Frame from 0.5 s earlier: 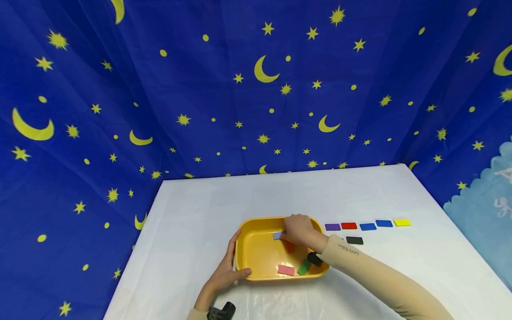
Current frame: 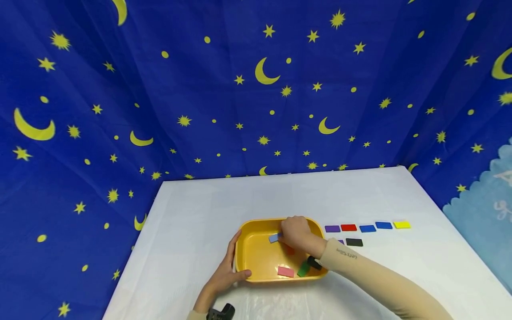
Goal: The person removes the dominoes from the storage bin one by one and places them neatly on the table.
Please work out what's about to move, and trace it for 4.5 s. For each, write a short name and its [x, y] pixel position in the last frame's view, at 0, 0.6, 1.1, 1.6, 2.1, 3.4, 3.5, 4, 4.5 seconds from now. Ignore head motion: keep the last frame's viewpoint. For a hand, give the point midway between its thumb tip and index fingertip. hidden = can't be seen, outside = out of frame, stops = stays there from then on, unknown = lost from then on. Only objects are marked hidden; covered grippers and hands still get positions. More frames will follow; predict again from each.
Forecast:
light blue domino: [274, 238] [273, 240] [273, 241] [274, 241] [274, 243] [274, 234] [275, 233] [282, 228] [299, 224]
right hand: [280, 240] [277, 241] [277, 242] [277, 242] [278, 244] [279, 238] [280, 237] [287, 232] [302, 224]

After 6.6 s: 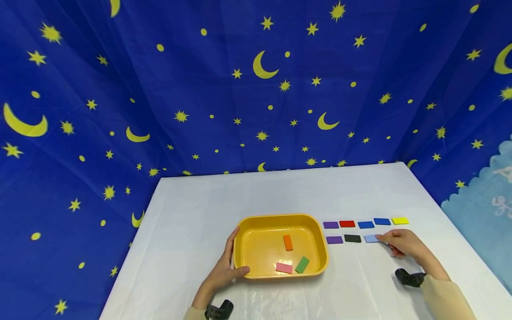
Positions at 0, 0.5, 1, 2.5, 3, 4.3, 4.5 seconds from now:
orange domino: [288, 243] [288, 243] [288, 243] [288, 243] [285, 244] [278, 250] [279, 248]
right hand: [379, 241] [379, 241] [372, 227] [289, 238] [287, 240] [280, 242] [279, 243]

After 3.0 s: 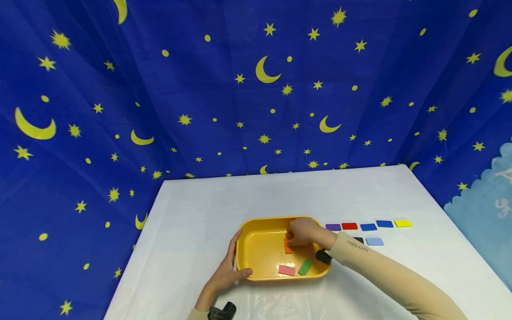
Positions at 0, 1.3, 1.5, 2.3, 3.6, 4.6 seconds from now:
orange domino: [288, 246] [281, 252] [282, 250] [281, 249] [293, 221] [391, 233]
right hand: [290, 242] [282, 244] [282, 245] [285, 250] [295, 221] [397, 234]

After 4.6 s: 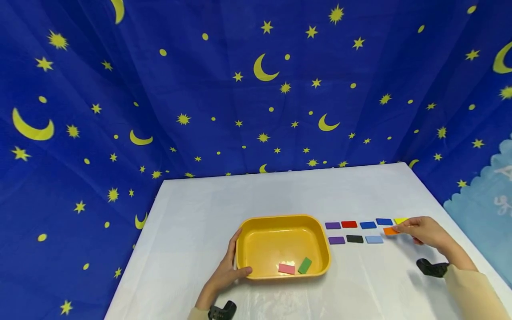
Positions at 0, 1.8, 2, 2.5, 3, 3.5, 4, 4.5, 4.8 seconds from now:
pink domino: [286, 268] [286, 268] [286, 268] [286, 268] [286, 268] [282, 266] [278, 255] stops
right hand: [397, 231] [396, 233] [381, 223] [304, 222] [281, 255] [279, 258] [275, 247] [277, 252] [272, 250]

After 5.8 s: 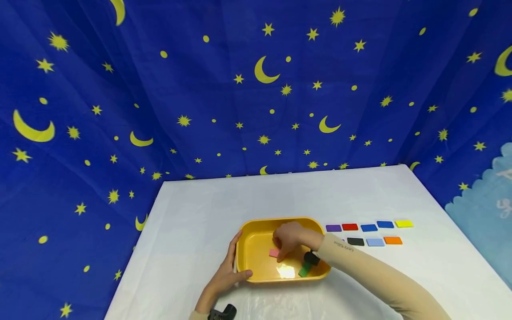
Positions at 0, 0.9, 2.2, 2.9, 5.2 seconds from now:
pink domino: [274, 253] [274, 251] [281, 233] [339, 213] [411, 238]
right hand: [277, 255] [278, 256] [287, 236] [344, 214] unknown

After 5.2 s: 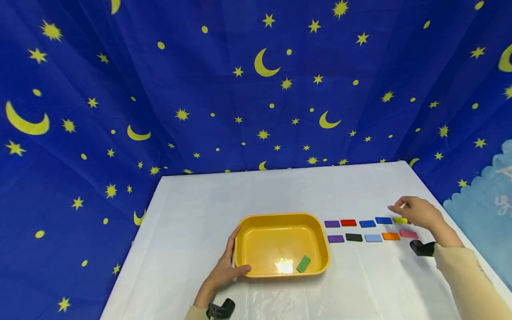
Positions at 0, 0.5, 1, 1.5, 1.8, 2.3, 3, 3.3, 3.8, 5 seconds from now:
green domino: [303, 264] [303, 264] [303, 264] [303, 265] [293, 261] [286, 255] [286, 256] [284, 253] [277, 242] [343, 242]

